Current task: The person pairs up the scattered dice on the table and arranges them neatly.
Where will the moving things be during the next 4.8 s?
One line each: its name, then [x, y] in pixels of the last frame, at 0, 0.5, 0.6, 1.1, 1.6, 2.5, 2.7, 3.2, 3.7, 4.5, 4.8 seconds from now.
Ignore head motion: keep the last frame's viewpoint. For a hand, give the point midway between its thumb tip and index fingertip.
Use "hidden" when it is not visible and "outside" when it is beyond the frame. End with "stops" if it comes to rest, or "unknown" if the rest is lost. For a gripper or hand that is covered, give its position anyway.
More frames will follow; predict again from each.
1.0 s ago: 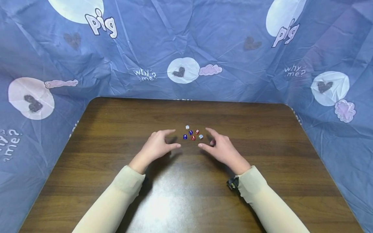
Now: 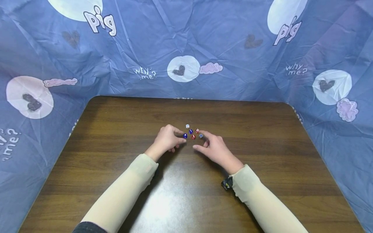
blue die: [185, 136] [185, 136] [185, 136] [185, 136] [185, 142] [187, 156] stops
left hand: [184, 136] [184, 136] [184, 137] [185, 137] [185, 143] [187, 156] stops
right hand: [193, 137] [192, 139] [192, 139] [192, 140] [191, 141] [189, 153] [186, 155] stops

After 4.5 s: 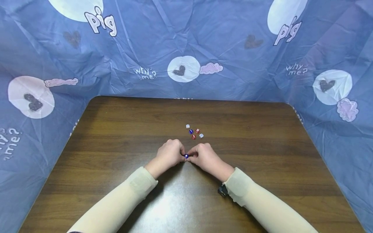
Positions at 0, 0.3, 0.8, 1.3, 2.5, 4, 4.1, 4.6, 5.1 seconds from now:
blue die: [191, 131] [191, 131] [191, 131] [191, 131] [191, 131] [195, 154] [195, 154] [195, 154] [191, 157]
right hand: [185, 155] [185, 155] [190, 146] [193, 132] [189, 133] [193, 154] [193, 155] [193, 154] [189, 156]

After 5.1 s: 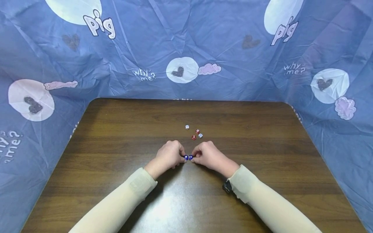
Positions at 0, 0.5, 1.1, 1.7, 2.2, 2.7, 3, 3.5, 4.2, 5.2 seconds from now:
left hand: [184, 158] [185, 159] [185, 159] [185, 159] [183, 157] [185, 141] [189, 139] [191, 137] [192, 137] [190, 139]

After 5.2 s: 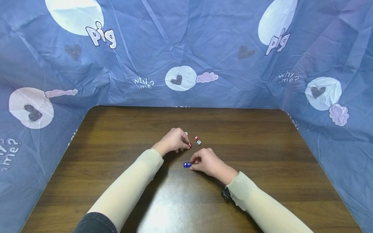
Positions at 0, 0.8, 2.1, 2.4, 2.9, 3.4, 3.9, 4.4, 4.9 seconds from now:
red die: [189, 145] [183, 155] [185, 158] stops
left hand: [188, 146] [183, 156] stops
right hand: [188, 164] [188, 164] [188, 164] [190, 163] [194, 149] [196, 134] [194, 137] stops

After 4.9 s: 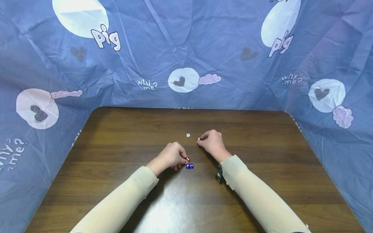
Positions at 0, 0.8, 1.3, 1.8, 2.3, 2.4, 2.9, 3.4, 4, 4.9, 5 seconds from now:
red die: [199, 139] [200, 139] [199, 148] [194, 158] stops
left hand: [186, 160] [186, 160] [186, 161] [186, 160] [186, 160] [186, 160] [186, 161] [185, 160] [183, 146] [187, 135] [187, 136]
right hand: [196, 140] [197, 140] [196, 148] [191, 157] stops

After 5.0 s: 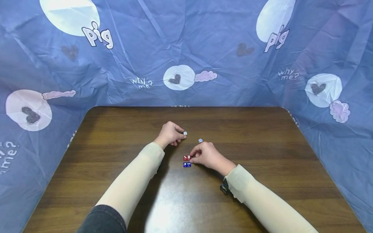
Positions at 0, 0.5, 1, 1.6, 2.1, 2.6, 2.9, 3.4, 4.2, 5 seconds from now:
white die: [185, 133] [185, 133] [185, 133] [185, 133] [186, 138] [184, 147] [185, 150] stops
left hand: [185, 134] [184, 135] [184, 135] [184, 135] [184, 140] [184, 148] [184, 151] stops
right hand: [188, 157] [188, 157] [188, 157] [188, 157] [188, 157] [188, 157] [188, 157] [188, 157] [188, 157] [198, 145]

